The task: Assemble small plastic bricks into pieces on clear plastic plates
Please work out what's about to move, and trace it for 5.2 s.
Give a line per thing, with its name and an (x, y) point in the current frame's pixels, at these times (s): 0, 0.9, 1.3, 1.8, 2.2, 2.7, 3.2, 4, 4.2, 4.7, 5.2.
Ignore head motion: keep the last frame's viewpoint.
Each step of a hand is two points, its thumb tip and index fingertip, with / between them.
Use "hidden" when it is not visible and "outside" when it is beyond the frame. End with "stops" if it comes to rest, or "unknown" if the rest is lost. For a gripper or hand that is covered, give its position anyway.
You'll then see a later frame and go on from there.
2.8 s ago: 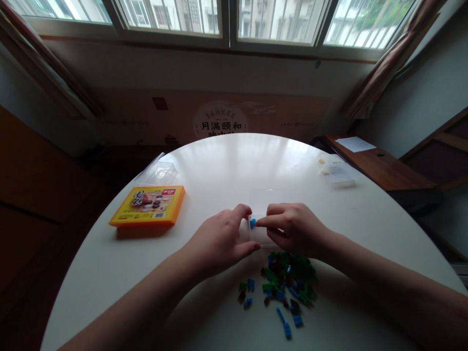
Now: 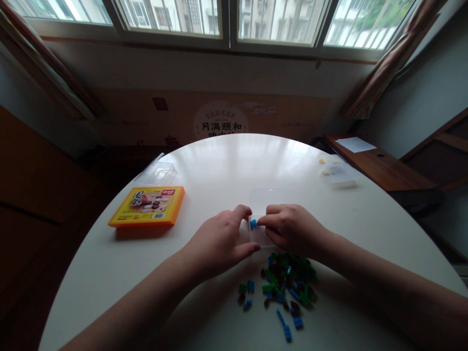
left hand: (257, 248)/(252, 220) (257, 248)/(252, 219) (257, 247)/(252, 219) (261, 241)/(249, 220) (248, 221)/(232, 230) stops
right hand: (266, 228)/(263, 232) (267, 228)/(262, 231) (270, 227)/(260, 228) (290, 227)/(279, 230) (313, 285)/(326, 300) (300, 297)/(316, 305) (304, 285)/(313, 298) (312, 283)/(322, 298) (315, 277)/(324, 289) (302, 294)/(314, 308) (298, 297)/(308, 308)

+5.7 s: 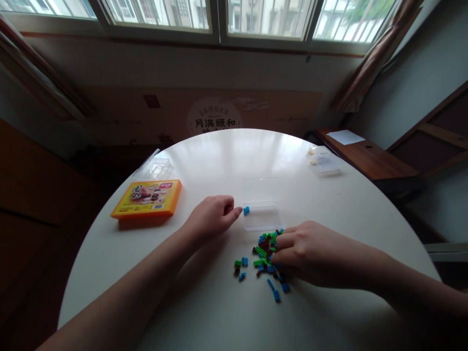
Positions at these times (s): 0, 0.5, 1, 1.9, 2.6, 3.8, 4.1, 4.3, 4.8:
small blue brick: hidden (270, 228) (260, 211) (260, 214) (259, 214) (250, 210) stops
left hand: (241, 210)/(226, 218) (244, 215)/(229, 221) (250, 223)/(234, 224) stops
right hand: (282, 265)/(289, 274) (279, 239)/(272, 237) (265, 214)/(260, 212) (274, 211)/(266, 214) (271, 216)/(261, 214) (265, 217)/(252, 213) (263, 217)/(252, 215) (262, 216)/(251, 213) (270, 212)/(258, 210)

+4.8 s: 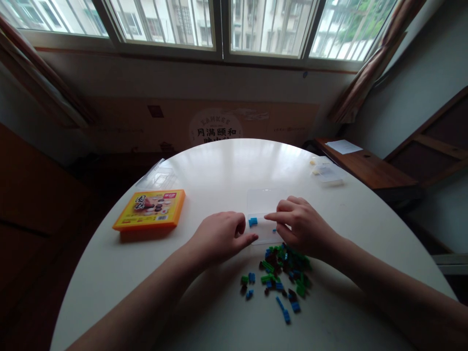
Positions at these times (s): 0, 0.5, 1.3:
right hand: (277, 224)/(264, 221) (268, 227)/(260, 227) (269, 228)/(259, 227)

